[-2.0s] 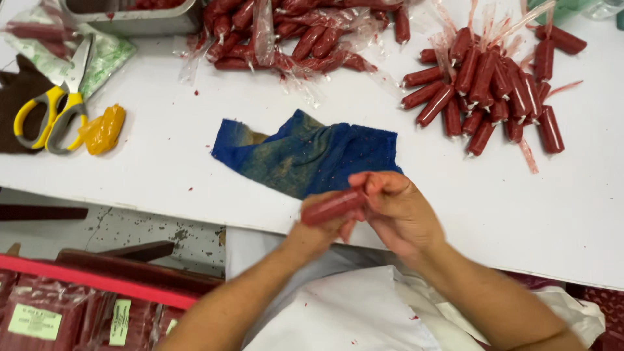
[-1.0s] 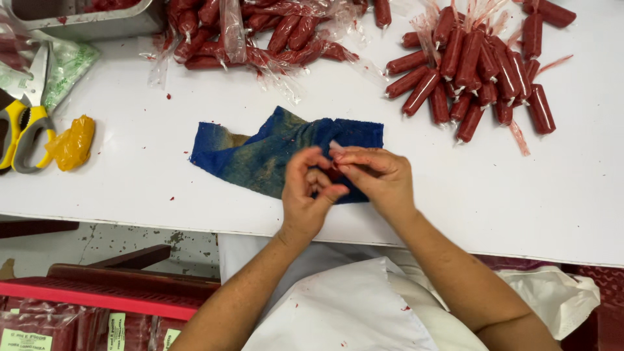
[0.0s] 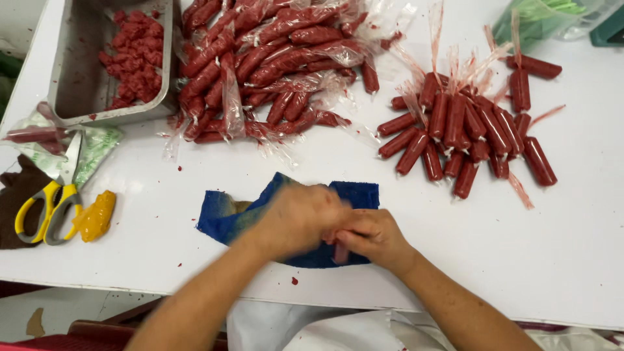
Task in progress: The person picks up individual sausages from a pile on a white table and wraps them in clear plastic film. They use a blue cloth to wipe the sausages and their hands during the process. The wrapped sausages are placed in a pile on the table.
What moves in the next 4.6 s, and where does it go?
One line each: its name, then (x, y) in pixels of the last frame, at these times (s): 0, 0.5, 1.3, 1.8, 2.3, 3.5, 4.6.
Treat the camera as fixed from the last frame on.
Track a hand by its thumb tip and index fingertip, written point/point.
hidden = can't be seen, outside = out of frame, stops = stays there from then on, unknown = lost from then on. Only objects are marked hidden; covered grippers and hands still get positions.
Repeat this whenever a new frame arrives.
red sausage in clear plastic wrap: (340, 250) (449, 112) hidden hidden hidden hidden hidden
red sausage in clear plastic wrap: hidden hidden (252, 251) (229, 253) (222, 258) (156, 228) (295, 257)
left hand: (341, 204)/(344, 206) (315, 79)/(308, 70) (296, 240)/(272, 247) (259, 251)/(254, 247) (252, 266)/(254, 260) (134, 149)/(149, 161) (288, 311)/(294, 322)
right hand: (336, 236)/(338, 236) (423, 139)/(431, 105) (300, 220)/(279, 207) (251, 224)/(258, 222) (240, 207)/(246, 208) (169, 201)/(178, 212) (290, 313)/(295, 308)

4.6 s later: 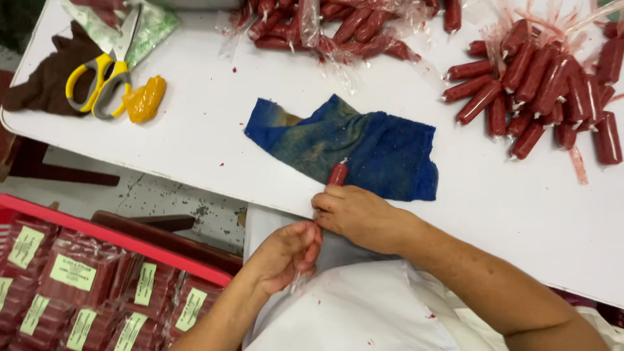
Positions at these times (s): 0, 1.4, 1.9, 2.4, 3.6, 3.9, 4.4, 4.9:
red sausage in clear plastic wrap: (336, 179) hidden (374, 166) (478, 95) (494, 107) stops
red sausage in clear plastic wrap: (308, 15) (308, 15) (308, 15) outside (368, 147) (382, 158) (356, 182) (334, 222)
left hand: (315, 231)/(318, 242) (378, 190)/(361, 170) (360, 159)/(366, 163) (307, 5)/outside (398, 91)/(407, 92) (386, 134)/(388, 147) (333, 232)/(336, 242) (334, 198)/(341, 174)
right hand: (321, 229)/(325, 227) (373, 174)/(359, 176) (349, 164)/(365, 152) (452, 114)/(459, 91) (387, 121)/(377, 134) (386, 156)/(376, 168) (338, 227)/(343, 231) (372, 203)/(367, 199)

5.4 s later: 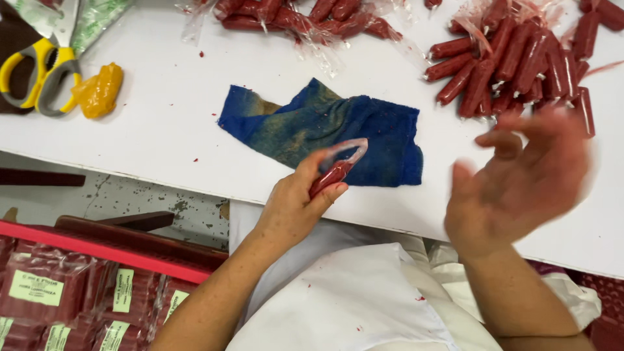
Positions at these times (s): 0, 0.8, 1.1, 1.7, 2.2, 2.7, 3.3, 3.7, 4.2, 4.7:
red sausage in clear plastic wrap: (329, 179) (316, 178) (314, 176) (305, 182) (291, 180) (192, 129) (256, 155) (351, 160) (331, 160) (349, 163)
left hand: (343, 186)/(328, 154) (330, 194)/(324, 152) (327, 193)/(319, 150) (327, 189)/(332, 183) (306, 197)/(325, 181) (238, 124)/(254, 117) (257, 154)/(269, 143) (320, 218)/(326, 228) (362, 179)/(370, 198) (367, 211)/(349, 181)
right hand: (429, 160)/(484, 132) (395, 154)/(396, 118) (367, 139)/(367, 104) (350, 170)/(337, 167) (353, 134)/(359, 136) outside (318, 128)/(321, 131) (329, 208)/(327, 208) (361, 171)/(358, 170) (365, 181)/(361, 196)

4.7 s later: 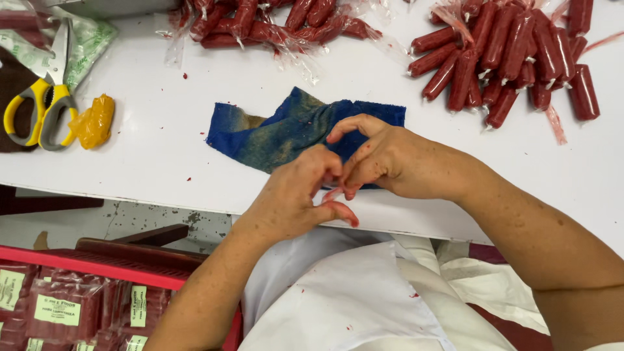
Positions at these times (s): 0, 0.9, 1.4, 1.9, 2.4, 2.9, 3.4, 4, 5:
red sausage in clear plastic wrap: (331, 165) (365, 167) (445, 29) stops
red sausage in clear plastic wrap: (344, 27) (344, 27) (334, 41) (346, 137) (311, 164) (284, 188) (216, 182) (225, 79) (326, 254)
left hand: (356, 210)/(334, 182) (324, 95)/(330, 99) (333, 58)/(328, 54) (339, 152)/(345, 144) (326, 176)/(332, 165) (300, 203)/(297, 208) (226, 158)/(245, 155) (182, 58)/(190, 55) (330, 235)/(333, 228)
right hand: (348, 181)/(345, 197) (345, 144)/(339, 151) (370, 94)/(366, 77) (390, 86)/(398, 23) (347, 140)/(348, 157) (304, 145)/(321, 142) outside (223, 69)/(212, 87) (349, 238)/(349, 236)

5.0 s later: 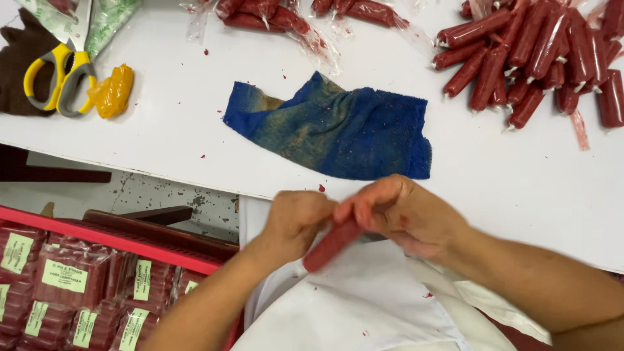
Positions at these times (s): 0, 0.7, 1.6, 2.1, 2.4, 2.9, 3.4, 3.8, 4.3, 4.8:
red sausage in clear plastic wrap: (332, 243) (363, 149) (474, 46) outside (519, 31) hidden hidden hidden hidden hidden
red sausage in clear plastic wrap: (372, 13) (372, 13) (372, 13) (370, 24) (353, 48) outside (378, 88) (345, 123) hidden hidden
left hand: (337, 225)/(340, 219) (348, 165)/(345, 177) (390, 144)/(390, 150) (369, 22)/(364, 20) (378, 21)/(378, 19) (294, 34)/(295, 29) (386, 103)/(374, 81) (365, 133)/(338, 147) (317, 136)/(314, 95) (246, 135)/(243, 96)
right hand: (358, 227)/(358, 226) (370, 146)/(351, 163) (367, 155)/(361, 129) (519, 22)/outside (379, 79)/(392, 36) outside (442, 32)/outside (372, 127)/(353, 100) (298, 110)/(298, 120) (196, 117)/(209, 119)

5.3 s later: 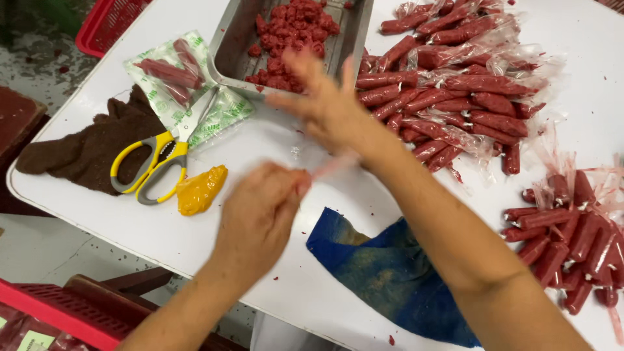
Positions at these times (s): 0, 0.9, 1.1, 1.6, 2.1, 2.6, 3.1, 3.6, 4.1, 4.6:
red sausage in clear plastic wrap: hidden (411, 298) (415, 323) (416, 344) (465, 345) (522, 299) (574, 257) (621, 219) outside outside
red sausage in clear plastic wrap: (385, 145) (385, 145) (385, 145) (385, 145) (385, 145) (385, 145) (385, 145) (366, 121) (428, 295) (426, 327)
left hand: (302, 190)/(307, 187) outside/(365, 340) outside (424, 329)/(422, 334) (452, 332)/(441, 349) (450, 339)/(429, 313) (453, 327)/(456, 332) (378, 132)/(354, 118) (433, 309)/(438, 274) (441, 338)/(431, 341)
right hand: (311, 118)/(266, 94) (381, 332)/(379, 329) outside (440, 323)/(438, 317) (475, 340)/(465, 350) (442, 332)/(442, 320) (430, 320)/(435, 291) (605, 222)/(617, 204) (484, 244)/(457, 222) (461, 332)/(439, 309)

